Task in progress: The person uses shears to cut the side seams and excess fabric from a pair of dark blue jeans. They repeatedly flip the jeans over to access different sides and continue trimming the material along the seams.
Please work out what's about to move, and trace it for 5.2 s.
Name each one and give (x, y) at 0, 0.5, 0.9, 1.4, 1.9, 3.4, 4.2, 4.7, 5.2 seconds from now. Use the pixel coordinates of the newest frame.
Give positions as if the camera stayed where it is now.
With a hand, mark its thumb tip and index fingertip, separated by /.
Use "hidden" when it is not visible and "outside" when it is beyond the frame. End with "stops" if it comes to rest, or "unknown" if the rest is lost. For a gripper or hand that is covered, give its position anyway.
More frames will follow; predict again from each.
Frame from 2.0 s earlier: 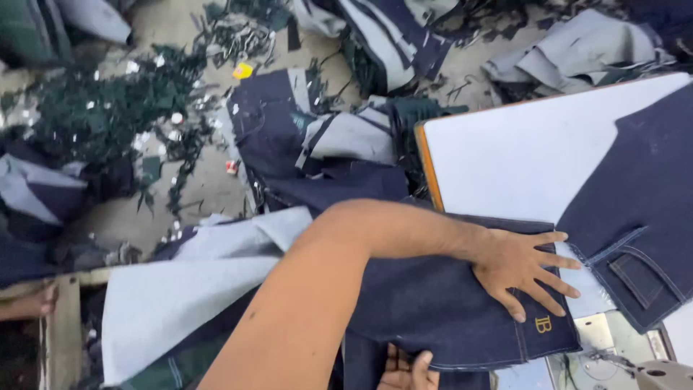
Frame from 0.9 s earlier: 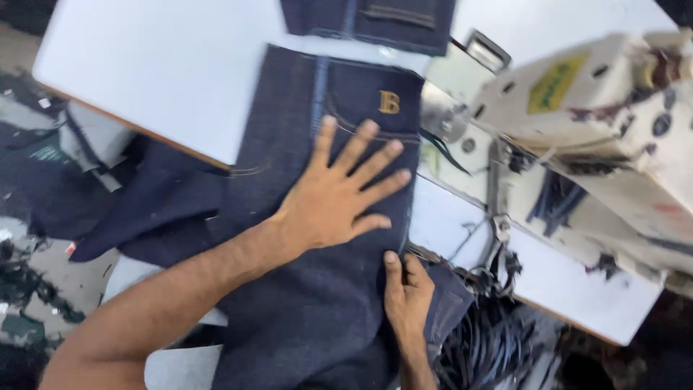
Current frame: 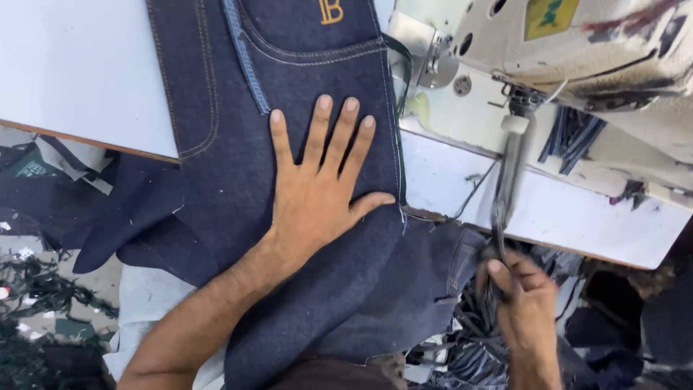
large metal shears: (504, 211) (414, 254) (402, 242) (400, 243) (404, 219) (416, 237) (419, 230) (424, 229) (432, 243)
denim panel with gold B logo: (298, 173) (294, 158) (292, 159) (295, 158) (296, 159) (306, 175) (301, 237) (307, 239) (148, 169)
left hand: (390, 201)/(366, 119) (385, 205)/(361, 125) (387, 207)/(360, 124) (386, 210)/(360, 125) (384, 212)/(365, 133) (392, 61)/outside (403, 181)/(414, 118) (399, 180)/(416, 121) outside
right hand: (491, 264)/(488, 254) (393, 305)/(427, 295) (384, 283)/(404, 286) (382, 284)/(388, 300) (383, 267)/(399, 271) (423, 277)/(408, 291) (401, 268)/(402, 280) (416, 273)/(403, 288) (427, 296)/(417, 300)

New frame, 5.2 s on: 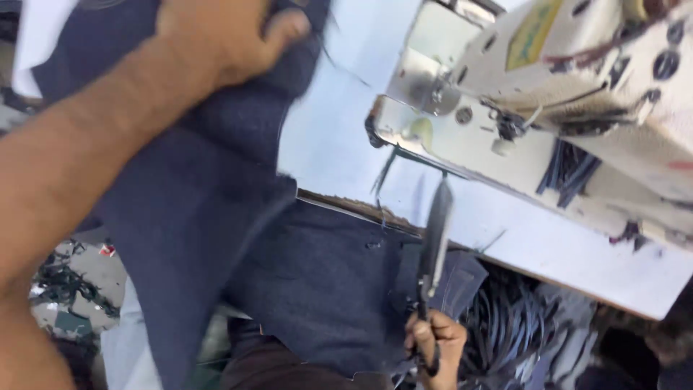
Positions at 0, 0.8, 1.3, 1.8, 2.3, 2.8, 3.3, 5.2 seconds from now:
large metal shears: (430, 273) (428, 270) (397, 271) (396, 267) (399, 267) (411, 260) (381, 173) (515, 188)
denim panel with gold B logo: (189, 163) (218, 170) (214, 154) (210, 158) (207, 159) (188, 139) (189, 159) (315, 236)
left hand: (310, 43)/(299, 8) (354, 225)/(358, 208) (353, 214)/(359, 207) (351, 216)/(357, 206) (351, 217)/(357, 209) (317, 138)/(338, 85) (294, 155)/outside unknown
right hand: (421, 326)/(411, 331) (416, 317)/(408, 328) (394, 325)/(400, 323) (390, 313)/(400, 317) (390, 308)/(406, 324) (416, 302)/(422, 317) (397, 199)/(406, 229) (409, 325)/(406, 313)

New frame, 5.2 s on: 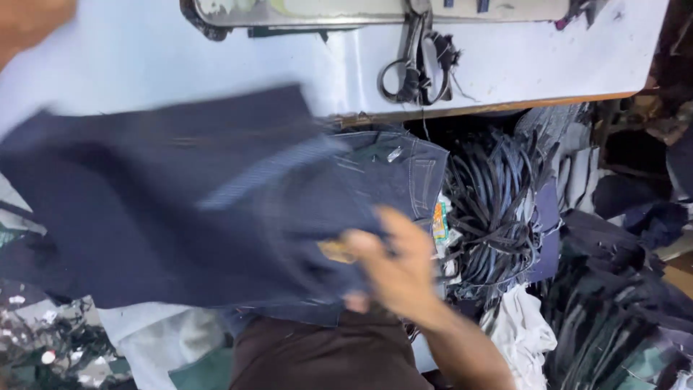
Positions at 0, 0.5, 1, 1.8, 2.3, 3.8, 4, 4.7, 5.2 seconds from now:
large metal shears: (417, 27) (417, 27) (417, 27) (417, 27) (417, 27) (417, 27) (417, 27) (402, 25) (333, 219)
denim panel with gold B logo: (179, 206) (260, 225) (176, 277) stops
denim panel with coin pocket: hidden hidden outside (100, 160) outside (142, 221) (125, 209) outside outside
right hand: (360, 238)/(356, 226) (427, 237)/(449, 210) (314, 283)/(303, 223) (272, 245)/(270, 216) (239, 205)/(230, 145) (290, 123)/(314, 109) (280, 119)/(319, 84) (399, 114)/(420, 78) (368, 240)/(365, 265)

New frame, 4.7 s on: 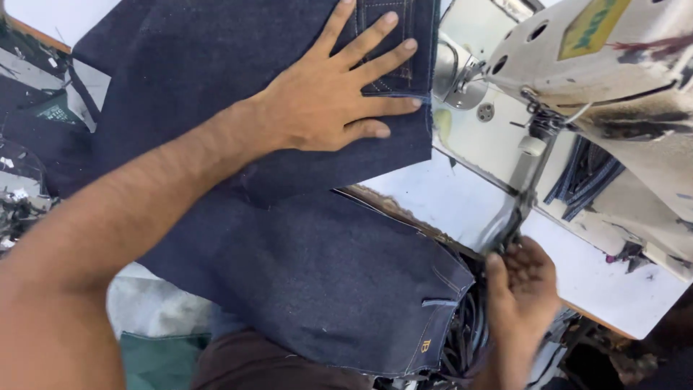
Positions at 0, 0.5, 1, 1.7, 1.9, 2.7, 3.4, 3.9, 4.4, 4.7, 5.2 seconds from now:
large metal shears: (522, 200) (386, 297) (375, 284) (406, 303) (421, 303) (414, 268) (425, 244) (428, 234) (443, 256) (435, 256) (390, 304)
denim panel with coin pocket: (249, 97) (249, 94) (244, 98) (253, 92) (262, 117) (288, 155) (286, 155) (294, 159) (269, 91) (271, 121) (270, 150)
left hand: (385, 137)/(413, 109) (391, 116)/(414, 88) (390, 117)/(410, 88) (389, 159)/(416, 111) (356, 233)/(401, 178) (365, 265)/(403, 247) (362, 271)/(401, 253) (364, 296)/(396, 241) (320, 103)/(379, 77) (360, 212)/(395, 180) (364, 232)/(377, 221)
right hand: (495, 260)/(521, 245) (422, 339)/(396, 355) (390, 320)/(390, 338) (398, 348)/(402, 362) (409, 352)/(398, 359) (383, 315)/(369, 318) (396, 287)/(378, 283) (403, 273)/(386, 286) (420, 295)/(406, 306) (412, 292)/(402, 307) (400, 359)/(373, 351)

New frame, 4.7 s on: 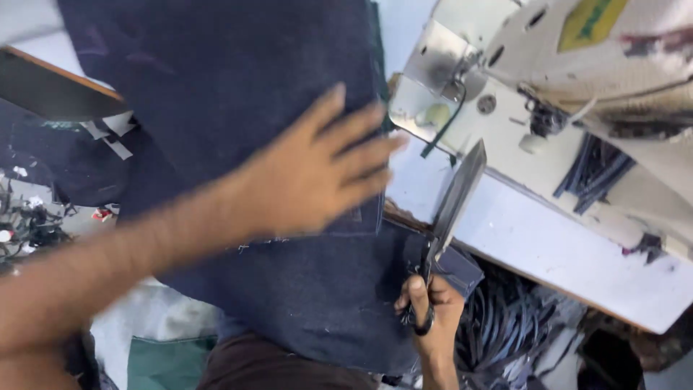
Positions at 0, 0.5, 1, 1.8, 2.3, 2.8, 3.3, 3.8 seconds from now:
large metal shears: (439, 238) (389, 283) (374, 268) (374, 235) (373, 216) (373, 229) (359, 186) (338, 147)
denim panel with coin pocket: (249, 103) (253, 135) (252, 135) (244, 128) (240, 125) (231, 120) (231, 123) (224, 114)
left hand: (353, 196)/(388, 159) (359, 217)/(372, 204) (365, 217)/(372, 206) (359, 230)/(366, 219) (357, 241)/(362, 230) (350, 255)/(356, 245) (341, 257)/(343, 250) (338, 256)/(340, 247)
right hand: (416, 277)/(407, 292) (403, 347)/(377, 338) (380, 334)/(365, 326) (378, 291)/(374, 296) (375, 270)/(380, 280) (386, 291)/(381, 291) (364, 247)/(368, 256) (358, 216)/(363, 236)

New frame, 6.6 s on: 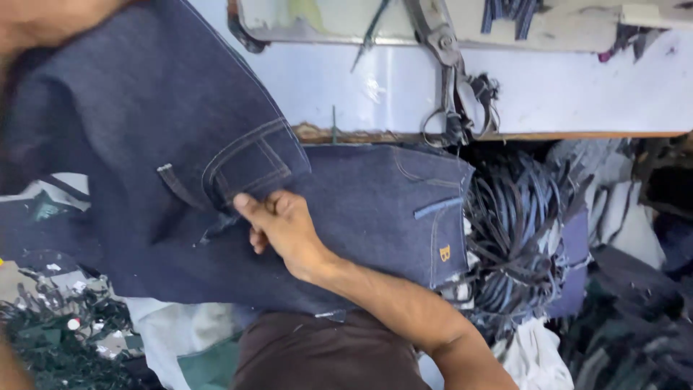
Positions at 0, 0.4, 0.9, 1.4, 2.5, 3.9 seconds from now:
large metal shears: (446, 52) (446, 52) (446, 52) (446, 52) (446, 52) (434, 127)
denim panel with coin pocket: (152, 146) (284, 239) (269, 229) (300, 238) stops
denim panel with gold B logo: hidden hidden hidden (120, 297) (154, 108) (171, 120)
left hand: (73, 135)/(75, 94) (15, 253)/(13, 216) unknown
right hand: (241, 204)/(255, 218) (479, 242)/(499, 253) (358, 220)/(358, 184) (268, 311)/(211, 257) (221, 196)/(216, 182) (444, 183)/(450, 197)

